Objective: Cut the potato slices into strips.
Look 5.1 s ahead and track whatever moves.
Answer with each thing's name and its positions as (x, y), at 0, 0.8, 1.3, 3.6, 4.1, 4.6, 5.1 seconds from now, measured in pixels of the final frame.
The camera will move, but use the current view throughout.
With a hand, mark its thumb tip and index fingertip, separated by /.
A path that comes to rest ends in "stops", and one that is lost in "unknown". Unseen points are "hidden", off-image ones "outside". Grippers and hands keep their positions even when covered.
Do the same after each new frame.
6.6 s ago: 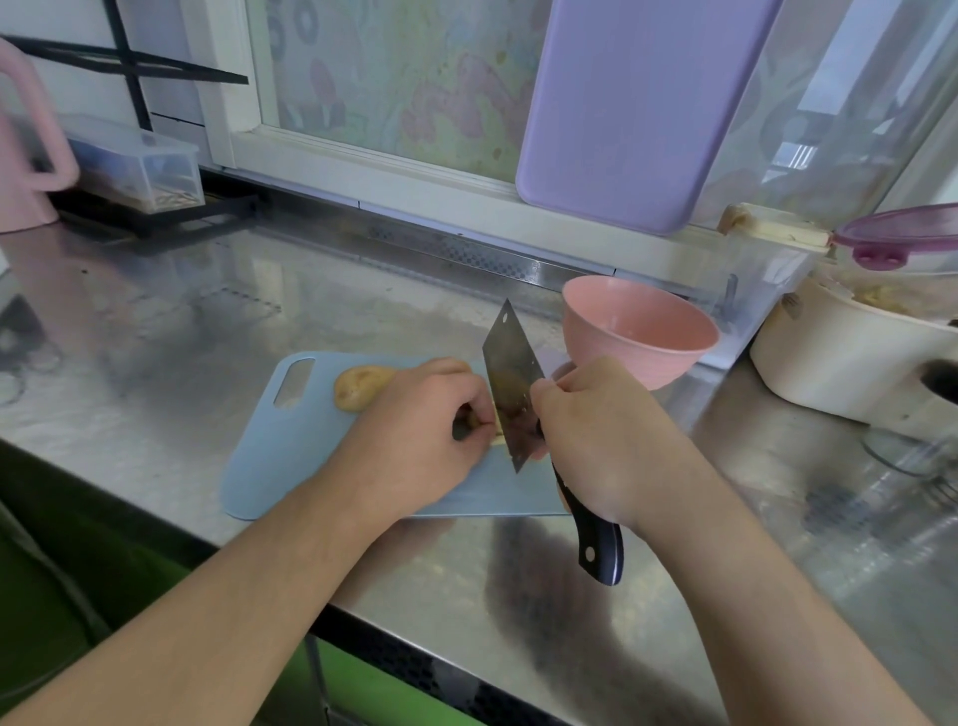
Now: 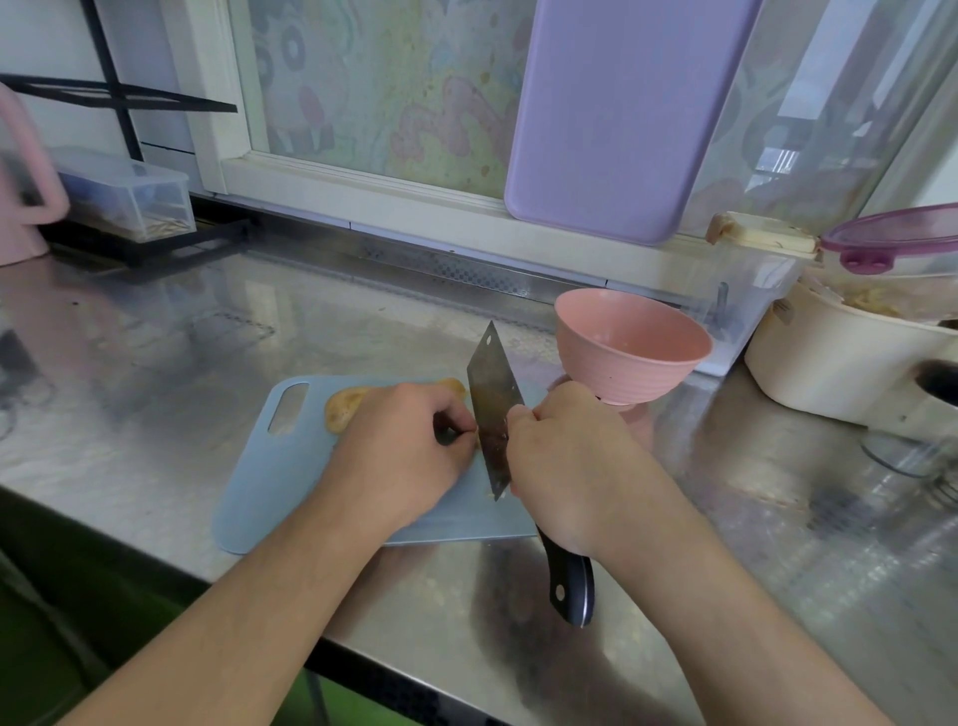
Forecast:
black-handled cleaver: (510, 446) (524, 422) (520, 425) (510, 442) (512, 440) (514, 438) (531, 413)
left hand: (471, 429)/(475, 432) (457, 413)/(470, 421) (464, 395)/(460, 402) (458, 440)/(471, 422) (458, 440)/(468, 422) (469, 434)/(470, 428) (469, 416)/(481, 424)
right hand: (524, 442)/(534, 460) (531, 391)/(541, 444) (528, 396)/(544, 452) (527, 420)/(527, 469) unknown

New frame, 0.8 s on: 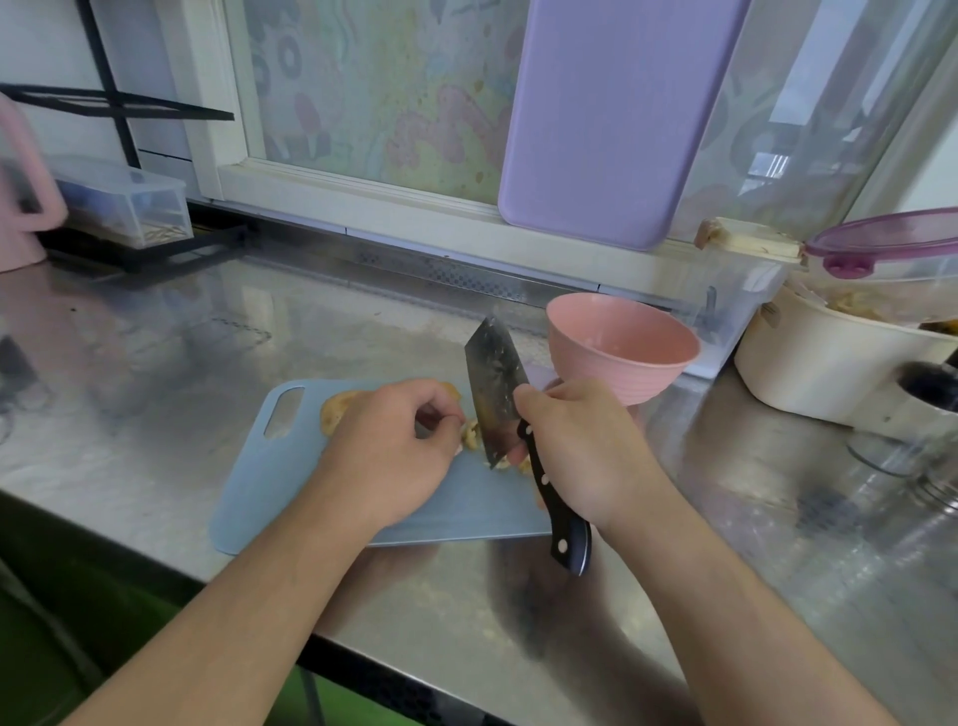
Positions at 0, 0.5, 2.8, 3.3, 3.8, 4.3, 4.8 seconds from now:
black-handled cleaver: (516, 424) (513, 426) (502, 443) (504, 441) (506, 439) (524, 414) (528, 410)
bunch of potato strips and cubes: (476, 439) (476, 443) (462, 440) (461, 442) (466, 433) (490, 442) (516, 435)
left hand: (452, 414)/(464, 423) (457, 397)/(454, 404) (452, 441)/(465, 424) (453, 441)/(462, 424) (463, 435)/(464, 430) (463, 418)/(475, 425) (490, 456)/(486, 453)
right hand: (523, 393)/(533, 444) (520, 398)/(536, 452) (519, 421)/(519, 469) unknown

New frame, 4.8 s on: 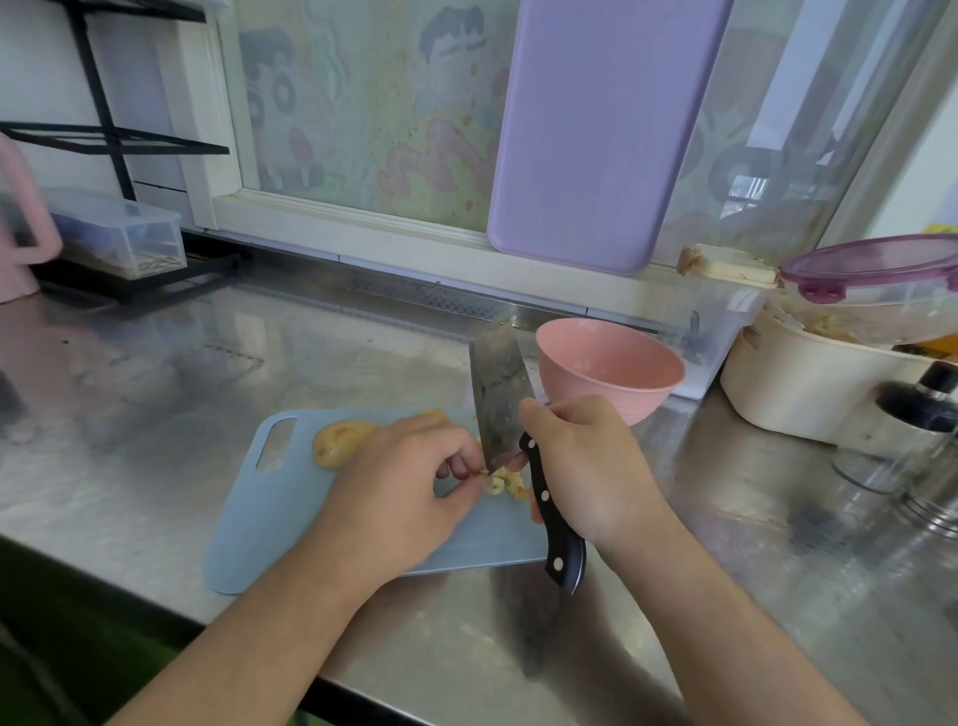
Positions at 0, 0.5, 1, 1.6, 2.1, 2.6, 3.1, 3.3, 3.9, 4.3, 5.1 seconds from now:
black-handled cleaver: (518, 437) (515, 438) (513, 438) (475, 435) (497, 470) (495, 463) (495, 457) (500, 457) (494, 455) (490, 464) (500, 463)
left hand: (481, 484)/(477, 482) (470, 469)/(476, 474) (460, 463)/(468, 469) (428, 413)/(435, 436) (501, 418)/(482, 451) (455, 406)/(485, 435) (456, 404)/(483, 425) (492, 408)/(511, 411) (516, 399)/(522, 401) (531, 461)/(520, 454) (496, 435)/(512, 435)
right hand: (531, 406)/(543, 465) (529, 409)/(535, 467) (514, 419)/(532, 471) (496, 468)/(532, 453) (503, 472)/(534, 460) (512, 474)/(543, 456) (517, 477)/(552, 462) (522, 471)/(550, 454) (514, 473)/(544, 445) (502, 482)/(544, 441) (510, 486)/(554, 447)

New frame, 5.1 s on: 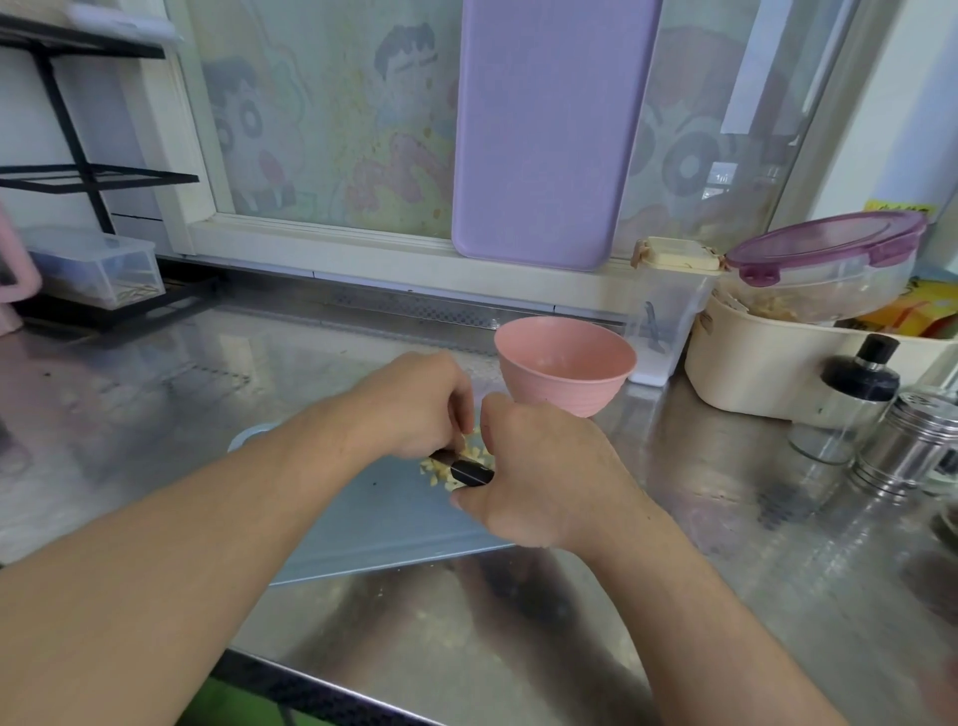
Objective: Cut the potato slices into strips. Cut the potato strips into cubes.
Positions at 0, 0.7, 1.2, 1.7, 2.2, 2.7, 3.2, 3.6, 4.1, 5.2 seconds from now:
black-handled cleaver: (448, 460) (447, 456) (462, 437) (489, 410) (453, 431) (435, 462) (438, 458) (431, 461) (438, 455) (410, 474)
thick potato slice: (380, 439) (380, 439) (380, 439) (387, 423) (362, 448) (390, 468) (379, 501) (374, 484) (382, 481) (379, 488)
left hand: (454, 434)/(467, 432) (475, 410)/(468, 416) (390, 318)/(414, 309) (398, 418)/(383, 429) (360, 433)/(370, 441) (409, 433)/(393, 438) (374, 451)/(372, 464) (383, 477)/(379, 464) (389, 468)/(385, 455) (385, 475)/(381, 483)
right hand: (459, 481)/(496, 441) (445, 488)/(494, 416) (479, 463)/(466, 425) (493, 428)/(488, 441) (460, 449)/(467, 468) (437, 475)/(439, 494) (436, 468)/(451, 490) (441, 459)/(451, 490) (448, 448)/(472, 486) (423, 449)/(446, 486)

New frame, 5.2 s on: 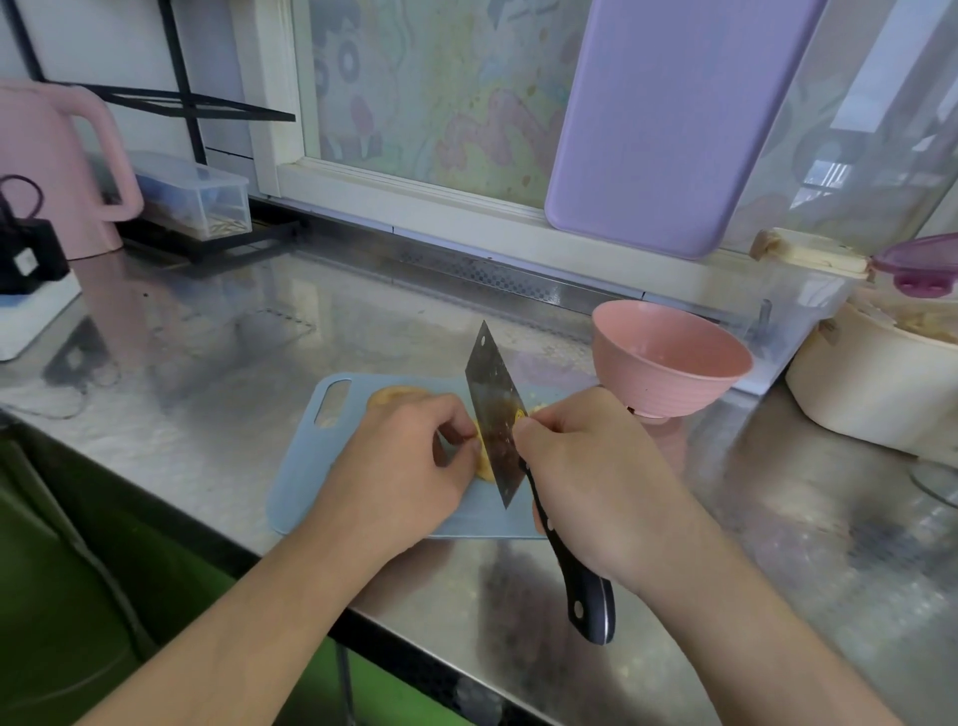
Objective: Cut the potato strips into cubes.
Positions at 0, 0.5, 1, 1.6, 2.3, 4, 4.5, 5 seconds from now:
black-handled cleaver: (513, 446) (497, 447) (521, 448) (513, 444) (501, 464) (510, 449) (524, 442) (543, 436)
left hand: (475, 443)/(472, 451) (477, 441)/(469, 453) (480, 441)/(471, 446) (467, 437)/(465, 448) (464, 441)/(462, 448) (451, 447)/(467, 443) (462, 447)/(471, 441) (449, 447)/(471, 442)
right hand: (528, 422)/(554, 465) (502, 422)/(504, 452) (532, 431)/(566, 482) (527, 425)/(555, 481) (517, 438)/(539, 486) (514, 447)/(534, 476) (526, 429)/(546, 446) (680, 517)/(565, 474)

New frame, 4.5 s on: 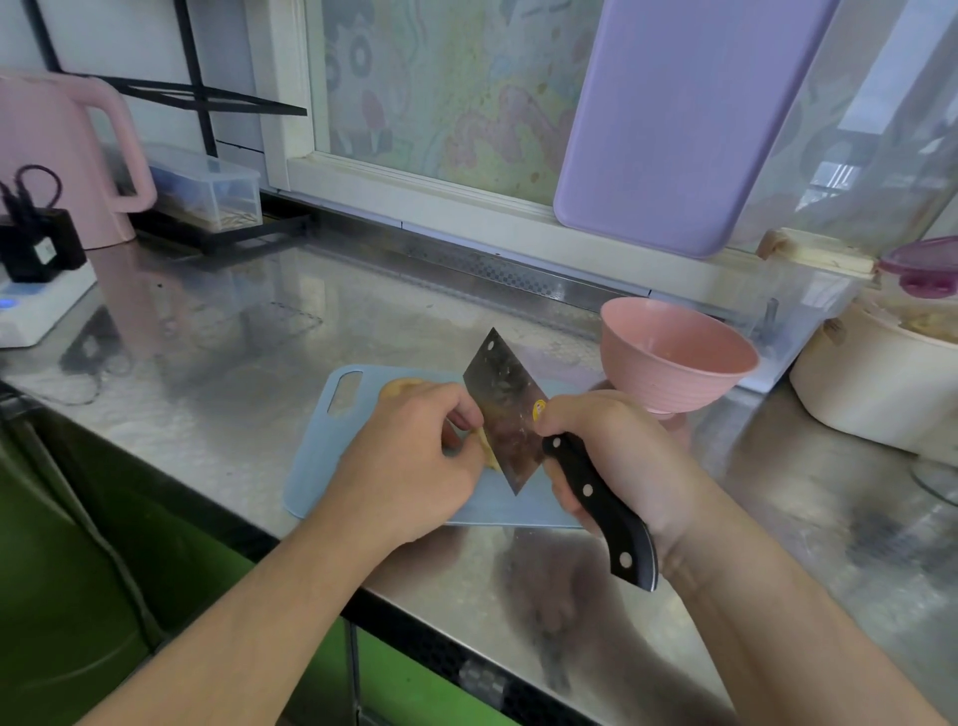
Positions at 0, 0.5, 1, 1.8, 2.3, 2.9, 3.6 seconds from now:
black-handled cleaver: (536, 434) (559, 425) (560, 427) (601, 406) (566, 423) (552, 432) (554, 431)
thick potato slice: (486, 449) (485, 439) (490, 444) (495, 427) (481, 428) (476, 429) (480, 437)
left hand: (474, 437)/(484, 432) (462, 438)/(484, 433) (473, 439)/(490, 437) (505, 430)/(505, 395) (478, 441)/(481, 405) (471, 437)/(476, 419) (476, 437)/(488, 416)
right hand: (537, 421)/(558, 437) (691, 505)/(580, 462) (571, 442)/(602, 457) (604, 431)/(629, 444) (559, 430)/(593, 457) (553, 442)/(596, 461) (559, 443)/(594, 463)

